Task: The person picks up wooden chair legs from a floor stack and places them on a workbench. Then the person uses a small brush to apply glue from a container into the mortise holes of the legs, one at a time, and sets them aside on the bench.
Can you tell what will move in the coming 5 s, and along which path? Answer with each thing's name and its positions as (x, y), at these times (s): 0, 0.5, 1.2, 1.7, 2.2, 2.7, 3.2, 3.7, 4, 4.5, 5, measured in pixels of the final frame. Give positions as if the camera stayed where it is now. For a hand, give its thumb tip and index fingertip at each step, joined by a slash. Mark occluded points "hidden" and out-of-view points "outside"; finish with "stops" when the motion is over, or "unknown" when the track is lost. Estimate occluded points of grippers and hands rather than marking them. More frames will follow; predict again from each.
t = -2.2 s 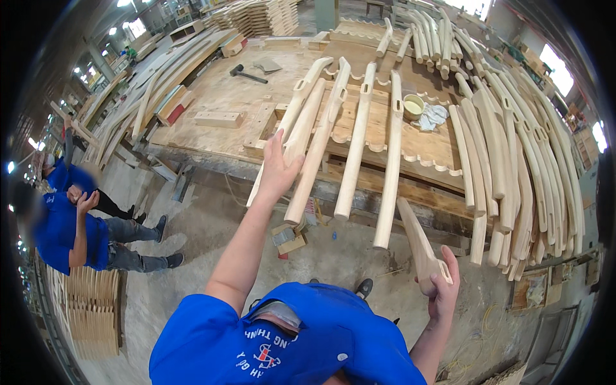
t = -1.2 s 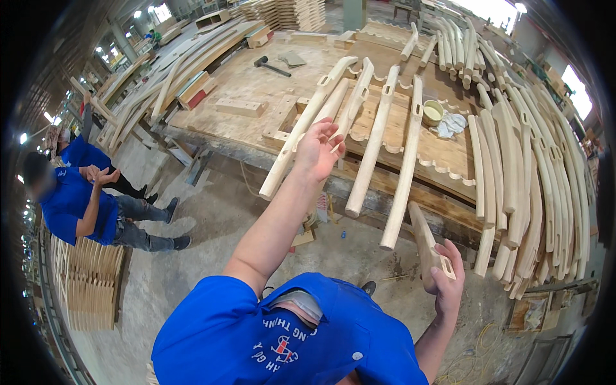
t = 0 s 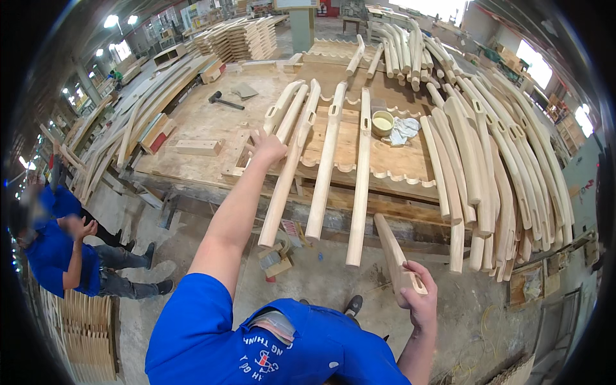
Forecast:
short curved wooden leg with mortise: (396, 260) (465, 258) (325, 122) (323, 130) stops
short curved wooden leg with mortise: (466, 149) (466, 149) (466, 149) (466, 149) (466, 149) (466, 149) (494, 127) (387, 114) (359, 134) (356, 128) (353, 140)
long curved wooden chair leg: (327, 156) (327, 156) (327, 156) (327, 156) (327, 156) (327, 156) (334, 160) (332, 161) (337, 154) (334, 157) (336, 142)
left hand: (283, 149)/(270, 139) (289, 218)/(284, 191) (285, 246)/(279, 217) (259, 208)/(262, 189) (252, 190)/(257, 183) (243, 218)/(250, 215) (328, 232)/(311, 202) (321, 234)/(306, 207) (327, 237)/(312, 207) (324, 211)/(315, 198) (344, 173)/(325, 158)
right hand: (405, 292)/(410, 265) (504, 351)/(508, 318) (312, 150)/(313, 139) (241, 265)/(224, 245) (228, 272)/(222, 247) (472, 151)/(486, 145) (487, 143)/(496, 137) (399, 100)/(390, 96) (364, 132)/(353, 131) (342, 151)/(339, 144) (398, 185)/(395, 181)

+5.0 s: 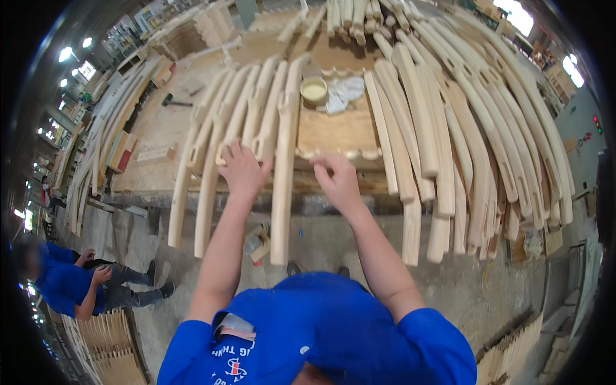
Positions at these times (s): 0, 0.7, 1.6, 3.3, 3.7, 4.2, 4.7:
long curved wooden chair leg: hidden hidden hidden (535, 135) (535, 132) (521, 131) (526, 128)
left hand: (267, 160)/(244, 150) (263, 269)/(262, 262) (311, 353)/(335, 352) (478, 284)/(471, 286) (562, 171)/(558, 172) (534, 177)/(531, 178) (536, 202)/(534, 202)
right hand: (318, 166)/(315, 162) (401, 287)/(405, 285) (392, 317)/(389, 315) (469, 331)/(468, 330) (483, 316)/(479, 320) (537, 222)/(533, 221) (568, 166)/(566, 166)

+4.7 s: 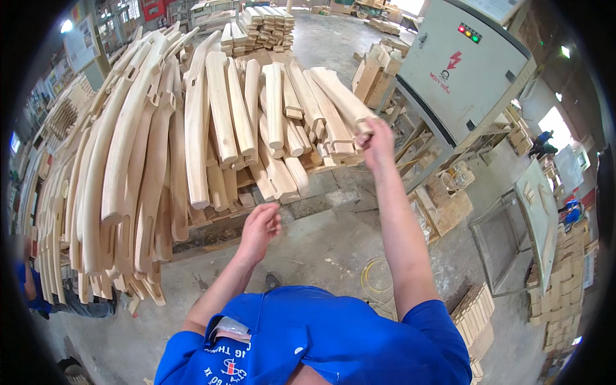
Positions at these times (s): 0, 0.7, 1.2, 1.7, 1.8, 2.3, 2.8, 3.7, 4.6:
bundle of three tenoned wooden rails: (327, 111) (327, 111) (339, 102) (330, 108) (332, 110) (340, 112) (355, 164) outside outside
larger bundle of tenoned wooden rails: (343, 100) (348, 108) (352, 111) (351, 107) (354, 107) (361, 110) (381, 158) (130, 287) (63, 220)
left hand: (271, 209)/(278, 207) (320, 115)/(305, 114) (356, 137)/(326, 118) (341, 120)/(332, 128) (349, 125)/(335, 131) (359, 125)/(353, 133) (372, 166)/(347, 152) outside outside
right hand: (370, 116)/(367, 118) (377, 125)/(368, 130) (366, 117)/(349, 124) (367, 117)/(342, 121) (368, 115)/(346, 121) (361, 114)/(353, 120) (401, 166)/(382, 168) (172, 317)/(159, 273) (56, 214)/(66, 211)

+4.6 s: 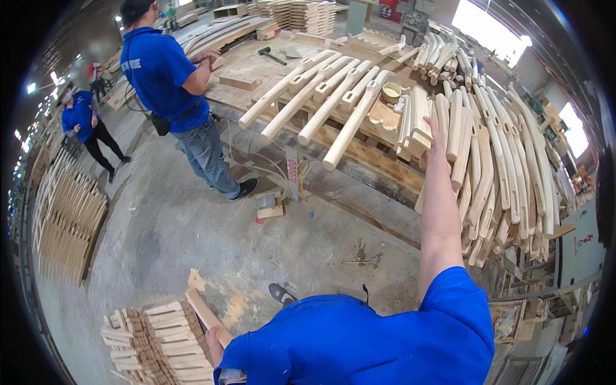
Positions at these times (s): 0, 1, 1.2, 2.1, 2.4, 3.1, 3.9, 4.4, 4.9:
bundle of three tenoned wooden rails: (209, 318) (210, 266) (212, 278) (262, 266) (279, 272) (281, 261) (275, 271) (268, 283) (238, 284)
larger bundle of tenoned wooden rails: (416, 120) (413, 120) (411, 109) stops
thin yellow glue brush: (358, 262) (358, 262) (358, 262) (358, 262) (358, 262) (358, 262) (358, 267) (331, 275) (292, 264)
left hand: (214, 322)/(215, 320) (210, 275)/(215, 269) (214, 281)/(219, 277) (276, 279)/(257, 260) (282, 278)/(263, 263) (281, 273)/(271, 256) (274, 281)/(270, 263) (274, 292)/(258, 277) (220, 276)/(226, 277)
right hand: (427, 113)/(418, 118) (428, 128)/(416, 130) (413, 150)/(402, 148) (270, 283)/(259, 257) (277, 280)/(272, 261) (348, 265)/(350, 266) (358, 268)/(359, 267) (334, 278)/(334, 281) (299, 272)/(302, 276)

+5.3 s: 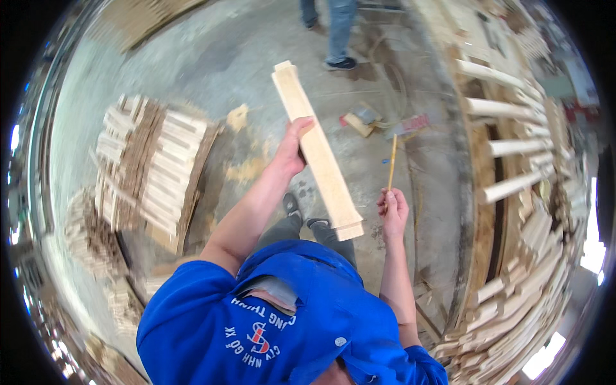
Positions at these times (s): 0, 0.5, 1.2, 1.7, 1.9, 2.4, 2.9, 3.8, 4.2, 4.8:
bundle of three tenoned wooden rails: (317, 151) (435, 98) (536, 82) (532, 81) (540, 86) (534, 81) (535, 93) (551, 108) (549, 102) (543, 101)
thin yellow glue brush: (392, 164) (540, 180) (532, 199) (522, 202) (525, 207) (523, 198) (545, 185) (561, 195) (559, 192) (544, 179)
left hand: (306, 117)/(313, 122) (440, 42)/(443, 51) (546, 55)/(545, 64) (542, 54)/(536, 62) (549, 63)/(542, 69) (545, 61)/(534, 62) (549, 80)/(524, 64) (564, 93)/(552, 89) (563, 89)/(544, 77) (558, 86)/(535, 72)
right hand: (388, 192)/(383, 192) (548, 231)/(545, 228) (548, 208)/(546, 208) (529, 207)/(525, 209) (530, 211)/(526, 212) (528, 202)/(526, 205) (550, 197)/(545, 198) (572, 212)/(571, 216) (571, 209)/(569, 212) (561, 203)/(557, 204)

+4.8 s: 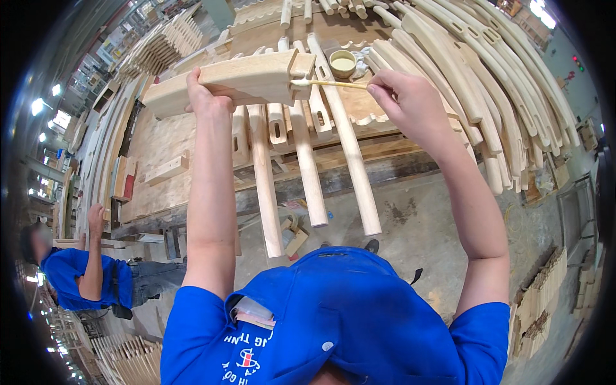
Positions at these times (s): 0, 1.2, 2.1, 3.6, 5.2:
bundle of three tenoned wooden rails: (231, 84) (231, 78) (234, 75) (174, 145) (157, 172)
thin yellow glue brush: (337, 84) (334, 71) (338, 76) (336, 127) (323, 159)
left hand: (200, 67)/(197, 95) (189, 70)/(199, 81) (193, 69)/(206, 74) (119, 108)/(117, 108) (98, 144)/(97, 150)
right hand: (376, 86)/(377, 88) (367, 73)/(367, 74) (364, 78)/(371, 81) (380, 143)/(389, 144) (379, 155)/(376, 145)

